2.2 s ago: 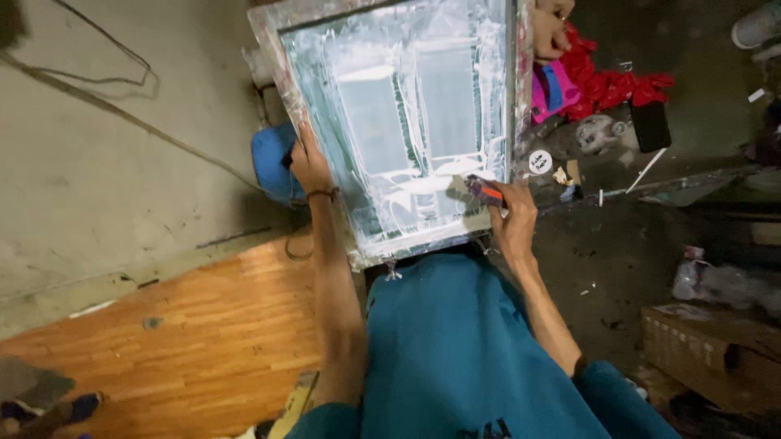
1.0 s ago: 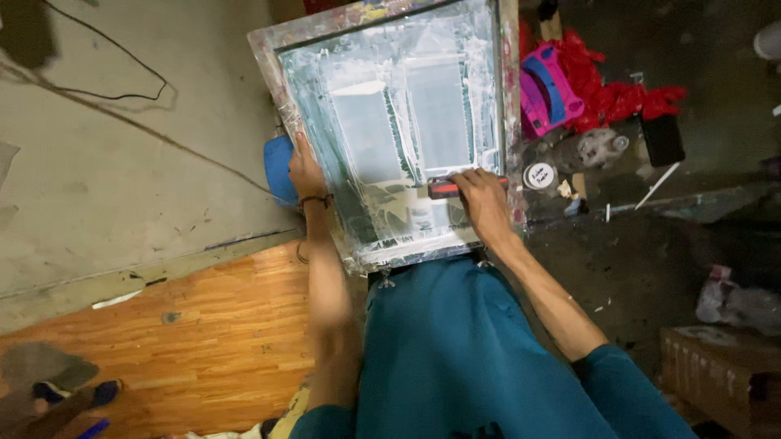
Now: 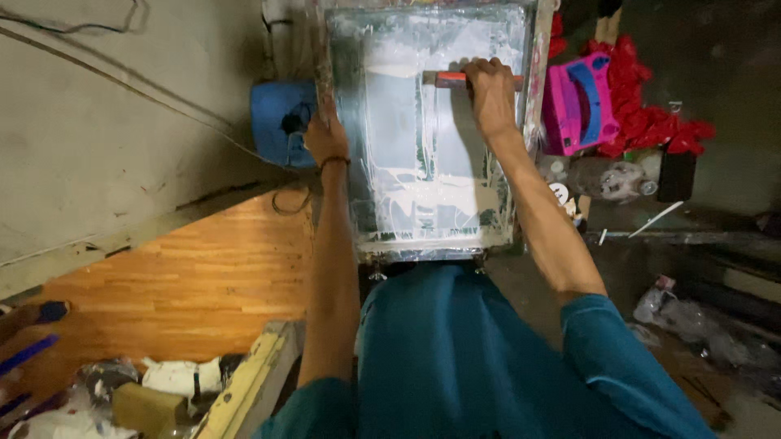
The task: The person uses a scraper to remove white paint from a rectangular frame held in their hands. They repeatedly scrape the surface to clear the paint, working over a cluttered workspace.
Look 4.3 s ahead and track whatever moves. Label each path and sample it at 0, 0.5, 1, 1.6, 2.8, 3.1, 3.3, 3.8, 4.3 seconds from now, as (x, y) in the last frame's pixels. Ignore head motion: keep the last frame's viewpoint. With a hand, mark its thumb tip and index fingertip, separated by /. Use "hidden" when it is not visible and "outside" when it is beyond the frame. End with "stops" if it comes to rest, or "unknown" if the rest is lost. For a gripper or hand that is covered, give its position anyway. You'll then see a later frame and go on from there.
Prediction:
rectangular screen-printing frame: (430, 124) (432, 124) (437, 135) (430, 129) (437, 132) (432, 127) (425, 126) (410, 126) (414, 126)
orange-handled squeegee scraper: (473, 80) (470, 174) (415, 70) (404, 84) (463, 233) (482, 231) (489, 230) (496, 211) (503, 217)
left hand: (328, 99)/(337, 122) (327, 108)/(329, 112) (318, 116)/(320, 112) (324, 106)/(336, 119) (311, 119)/(312, 119) (303, 117)/(318, 130) (309, 127)/(298, 115) (298, 109)/(313, 128) (303, 112)/(306, 117)
right hand: (473, 78)/(466, 78) (463, 181)/(460, 174) (406, 66)/(399, 57) (401, 87)/(389, 78) (466, 248)/(466, 228) (479, 240)/(481, 225) (484, 237)/(491, 222) (493, 220)/(504, 204) (496, 222)/(502, 209)

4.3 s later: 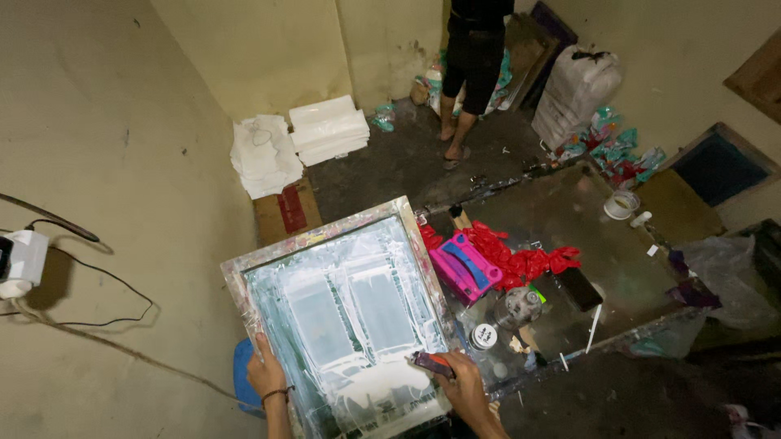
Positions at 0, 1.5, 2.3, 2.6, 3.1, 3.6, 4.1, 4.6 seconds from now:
rectangular screen-printing frame: (348, 323) (369, 331) (354, 318) stops
orange-handled squeegee scraper: (434, 365) (417, 408) (431, 365) (421, 366) (401, 304) (382, 307) (406, 327) (388, 291)
left hand: (258, 336)/(265, 345) (271, 329)/(281, 334) (260, 334)/(273, 334) (260, 331)/(271, 337) (261, 336)/(273, 343) (272, 347)/(265, 334) (263, 333)/(277, 347) (259, 332)/(275, 347)
right hand: (432, 372)/(431, 358) (422, 417)/(417, 401) (438, 377)/(429, 358) (422, 381)/(407, 361) (402, 316)/(391, 299) (377, 310)/(369, 304) (409, 339)/(393, 325) (383, 295)/(370, 285)

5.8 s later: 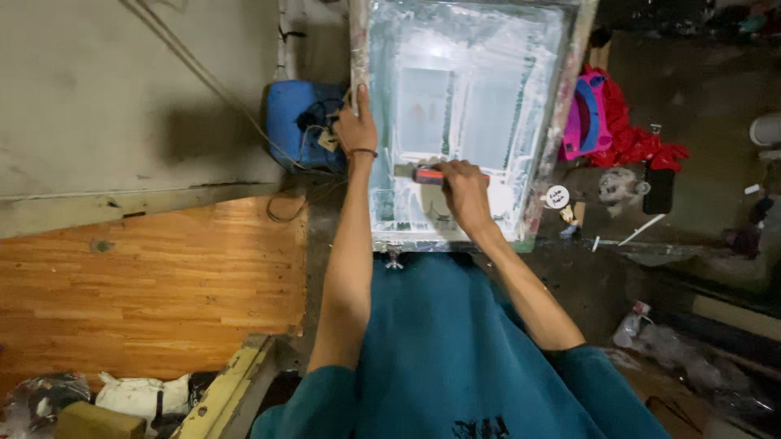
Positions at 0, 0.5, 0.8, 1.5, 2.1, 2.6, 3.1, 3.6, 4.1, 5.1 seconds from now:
orange-handled squeegee scraper: (450, 176) (451, 78) (446, 72) (423, 160) (498, 224) (520, 214) (512, 197) (528, 194) (518, 192) (510, 199)
left hand: (362, 88)/(362, 104) (364, 99)/(366, 113) (363, 94)/(367, 111) (362, 89)/(362, 114) (355, 94)/(359, 100) (350, 84)/(350, 88) (348, 87)/(343, 88) (353, 89)/(352, 77) (354, 84)/(353, 90) (353, 83)/(349, 88)
right hand: (445, 187)/(434, 171) (446, 78)/(429, 68) (441, 80)/(426, 64) (419, 158)/(412, 156) (491, 235)/(501, 216) (512, 226)/(525, 209) (502, 208)/(505, 187) (529, 207)/(531, 191) (514, 204)/(521, 186) (508, 212)/(513, 193)

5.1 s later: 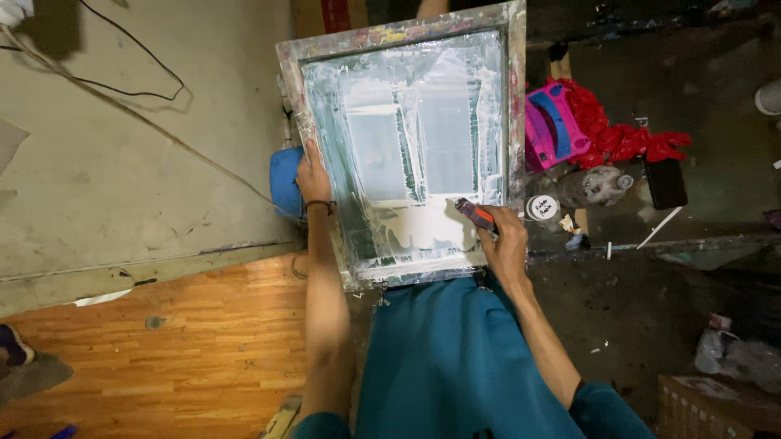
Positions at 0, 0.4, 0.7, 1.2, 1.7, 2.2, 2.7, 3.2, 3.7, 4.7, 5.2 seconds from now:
rectangular screen-printing frame: (410, 154) (410, 154) (408, 153) (408, 151) (405, 152) (397, 144) (403, 142) (404, 145) (404, 145) (406, 149) (408, 151)

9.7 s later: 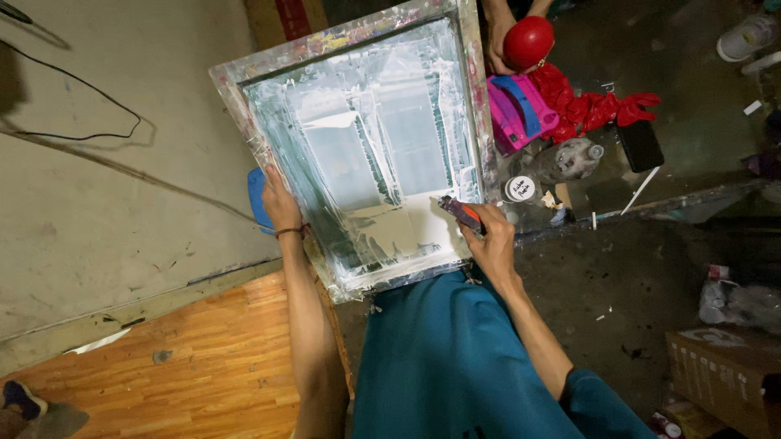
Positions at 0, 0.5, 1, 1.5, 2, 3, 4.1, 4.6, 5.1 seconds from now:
rectangular screen-printing frame: (370, 150) (376, 152) (382, 155) (384, 153) (394, 167) (383, 156) stops
orange-handled squeegee scraper: (464, 215) (458, 205) (429, 162) (416, 101) (426, 165) (355, 179) (387, 211) (444, 239) (471, 217)
left hand: (265, 168)/(275, 164) (270, 164)/(281, 164) (275, 167)/(284, 166) (287, 160)/(299, 179) (304, 164)/(313, 180) (280, 165)/(295, 170) (282, 150)/(301, 162) (283, 164)/(294, 169) (275, 162)/(286, 167)
right hand: (457, 223)/(461, 208) (457, 217)/(450, 198) (418, 162)/(417, 164) (414, 105)/(402, 102) (415, 167)/(410, 169) (348, 182)/(340, 177) (385, 221)/(372, 209) (447, 253)/(443, 232) (469, 226)/(473, 211)

